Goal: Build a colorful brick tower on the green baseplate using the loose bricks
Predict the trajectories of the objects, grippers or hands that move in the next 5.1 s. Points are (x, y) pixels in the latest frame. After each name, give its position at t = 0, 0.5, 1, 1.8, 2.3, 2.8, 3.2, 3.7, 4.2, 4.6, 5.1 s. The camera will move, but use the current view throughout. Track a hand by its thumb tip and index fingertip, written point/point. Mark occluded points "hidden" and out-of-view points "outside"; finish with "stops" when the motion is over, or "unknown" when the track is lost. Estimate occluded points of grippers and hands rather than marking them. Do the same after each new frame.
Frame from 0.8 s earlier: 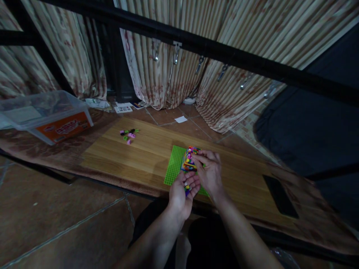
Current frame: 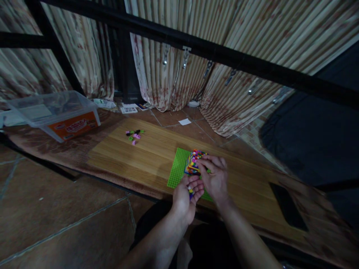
handful of small colorful bricks: (191, 193) (191, 194) (192, 194) (196, 192) (200, 194) (193, 194) stops
left hand: (189, 177)/(198, 178) (189, 176)/(198, 179) (189, 177)/(198, 179) (188, 171)/(203, 174) (190, 170)/(209, 173) (193, 175)/(201, 177) (195, 179)/(201, 181) (196, 180)/(201, 181) (196, 181)/(201, 182) (197, 182)/(202, 183) (191, 176)/(201, 179)
right hand: (199, 164)/(196, 163) (198, 165)/(195, 165) (198, 165)/(194, 165) (207, 190)/(202, 185) (206, 194)/(201, 189) (213, 188)/(210, 179) (209, 174)/(208, 169) (203, 164)/(199, 163) (201, 164)/(197, 162) (201, 166)/(195, 163) (212, 175)/(206, 169)

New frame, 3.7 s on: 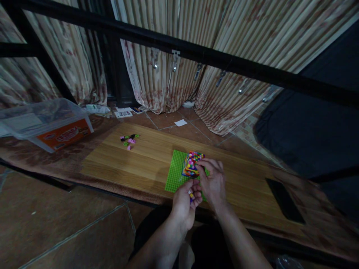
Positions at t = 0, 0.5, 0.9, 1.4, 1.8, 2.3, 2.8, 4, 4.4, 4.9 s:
left hand: (194, 182)/(198, 182) (194, 183)/(198, 184) (194, 184)/(199, 185) (189, 178)/(198, 181) (188, 174)/(206, 177) (186, 172)/(207, 174) (186, 177)/(198, 180) (190, 180)/(197, 181) (187, 178)/(197, 180) (185, 173)/(203, 175)
right hand: (199, 165)/(195, 165) (197, 166)/(193, 164) (197, 168)/(192, 165) (208, 176)/(203, 171) (206, 194)/(201, 186) (202, 196)/(198, 192) (205, 172)/(202, 171) (199, 168)/(194, 166) (199, 167)/(193, 168) (207, 192)/(199, 186)

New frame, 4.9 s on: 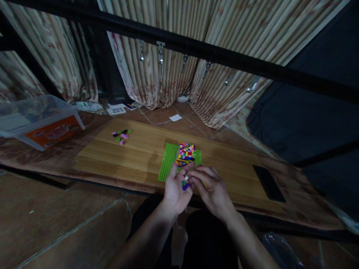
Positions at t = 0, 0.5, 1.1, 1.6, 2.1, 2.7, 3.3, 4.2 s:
right hand: (195, 179)/(188, 174) (194, 177)/(191, 175) (193, 157)/(191, 156) (189, 155)/(190, 154) (188, 155)/(189, 154) (191, 184)/(186, 180) (191, 187)/(185, 188) (198, 156)/(193, 152)

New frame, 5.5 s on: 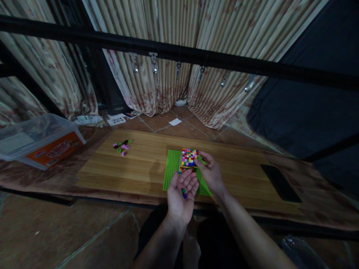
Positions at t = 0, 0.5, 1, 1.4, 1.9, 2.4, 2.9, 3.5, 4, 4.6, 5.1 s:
handful of small colorful bricks: (184, 194) (184, 194) (187, 193) (191, 196) (192, 196) hidden hidden hidden (190, 197) (193, 195) (196, 192)
left hand: (177, 172)/(190, 171) (178, 172)/(190, 171) (176, 171)/(191, 171) (179, 171)/(198, 172) (181, 171)/(199, 170) (186, 178)/(195, 179) (189, 177)/(196, 179) (190, 178)/(197, 179) (192, 179)/(197, 179) (190, 177)/(195, 178) (182, 170)/(199, 170)
right hand: (196, 159)/(198, 152) (193, 159)/(197, 152) (195, 188)/(189, 180) (194, 199)/(188, 195) (195, 198)/(195, 198) (207, 171)/(205, 171) (209, 166)/(207, 164) (200, 162)/(197, 160) (197, 161)/(197, 160) (199, 163)/(196, 162) (201, 194)/(195, 189)

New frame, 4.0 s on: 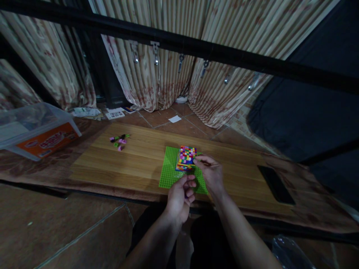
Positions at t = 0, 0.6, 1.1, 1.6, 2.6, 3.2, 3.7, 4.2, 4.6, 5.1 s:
handful of small colorful bricks: (186, 195) (189, 193) (192, 190) hidden hidden hidden hidden hidden hidden hidden
left hand: (189, 177)/(193, 177) (186, 175)/(192, 176) (180, 167)/(196, 168) (181, 169)/(191, 171) (188, 174)/(193, 175) (189, 175)/(193, 176) (179, 176)/(179, 174) (158, 174)/(157, 173) (121, 151)/(114, 146) (121, 149)/(121, 146)
right hand: (195, 159)/(195, 158) (197, 161)/(193, 160) (197, 193)/(191, 187) (202, 180)/(198, 178) (197, 159)/(197, 158) (197, 159)/(198, 158) (196, 159)/(198, 159) (197, 157)/(197, 159) (202, 161)/(203, 162) (202, 160)/(202, 160)

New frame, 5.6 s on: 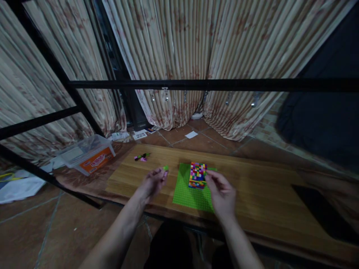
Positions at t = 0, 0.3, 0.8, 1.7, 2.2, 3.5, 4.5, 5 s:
small lime green brick: (166, 169) (196, 178) (226, 173) (217, 166) (215, 163) (206, 164) stops
small pink brick: hidden (195, 185) (191, 161) (191, 161) (192, 161) (193, 162) (193, 163) (189, 160)
left hand: (164, 170)/(164, 171) (197, 184)/(195, 180) (195, 162)/(194, 160) (192, 162)/(192, 160) (195, 162)/(194, 160) (196, 164)/(195, 159) (196, 164)/(196, 159) (194, 160)/(194, 157)
right hand: (212, 177)/(211, 174) (205, 185)/(201, 172) (225, 175)/(225, 171) (220, 166)/(221, 164) (214, 164)/(213, 157) (207, 163)/(206, 162) (206, 163)/(206, 163) (214, 159)/(211, 158)

